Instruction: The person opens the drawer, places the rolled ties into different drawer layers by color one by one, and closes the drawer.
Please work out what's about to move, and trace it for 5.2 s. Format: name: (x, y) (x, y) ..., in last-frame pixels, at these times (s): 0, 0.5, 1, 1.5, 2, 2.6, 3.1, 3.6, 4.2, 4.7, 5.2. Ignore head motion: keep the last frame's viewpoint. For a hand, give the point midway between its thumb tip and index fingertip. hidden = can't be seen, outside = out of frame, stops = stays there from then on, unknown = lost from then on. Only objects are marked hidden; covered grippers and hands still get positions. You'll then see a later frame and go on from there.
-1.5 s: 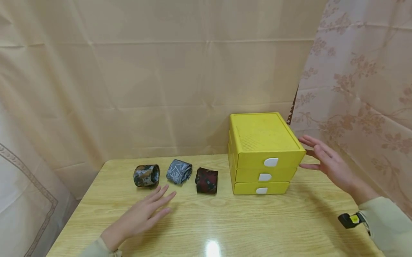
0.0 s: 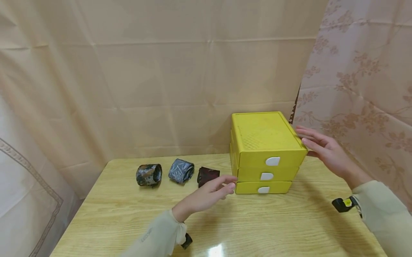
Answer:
left hand: (235, 182) (260, 183) (265, 176) (275, 172) (277, 168) (281, 165) (281, 165) (281, 166) (282, 167) (281, 167) (281, 171)
right hand: (300, 137) (293, 138) stops

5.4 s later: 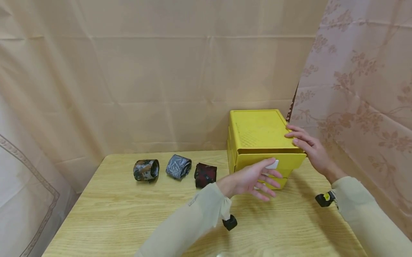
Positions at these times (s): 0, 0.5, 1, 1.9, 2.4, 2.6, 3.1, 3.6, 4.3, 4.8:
yellow plastic drawer with white handle: (271, 159) (272, 161) (274, 166) (278, 180) (280, 183) stops
left hand: (278, 170) (281, 175) (285, 186) (293, 216) (294, 225) (293, 225) (293, 222) (292, 227) (253, 239) (229, 198)

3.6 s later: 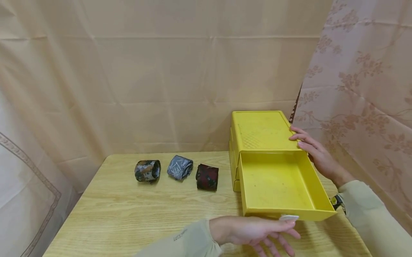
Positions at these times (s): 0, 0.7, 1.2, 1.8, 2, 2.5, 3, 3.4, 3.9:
left hand: (295, 231) (255, 242) (231, 200) (214, 168) (211, 165) (212, 168) stops

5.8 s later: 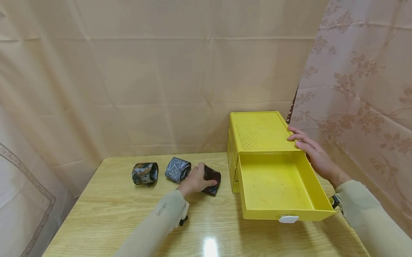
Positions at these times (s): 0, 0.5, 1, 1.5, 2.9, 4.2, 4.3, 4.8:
rolled dark red patterned tie: (211, 180) (213, 181) (213, 180) (212, 180) (216, 184) (226, 173) (230, 172) (248, 173)
left hand: (212, 174) (214, 171) (213, 167) (215, 170) (217, 177) (227, 161) (229, 160) (247, 161)

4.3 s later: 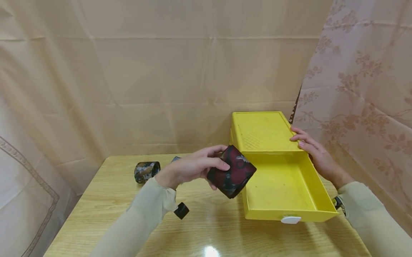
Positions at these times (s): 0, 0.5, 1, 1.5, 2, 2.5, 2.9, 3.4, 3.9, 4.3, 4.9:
rolled dark red patterned tie: (232, 172) (250, 173) (266, 176) (275, 177) (281, 177) (280, 177) (285, 181) (291, 180) stops
left hand: (231, 160) (249, 161) (265, 164) (275, 168) (280, 166) (284, 164) (289, 168) (285, 167) (286, 177) (281, 174) (280, 172)

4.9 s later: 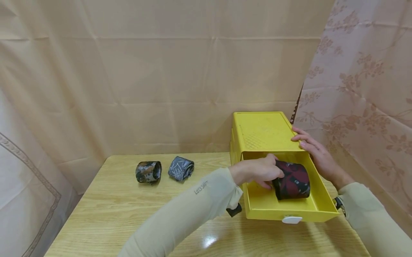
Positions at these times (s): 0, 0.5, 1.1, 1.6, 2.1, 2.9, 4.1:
left hand: (281, 172) (281, 170) (278, 165) (277, 169) (278, 187) (300, 240) (294, 244)

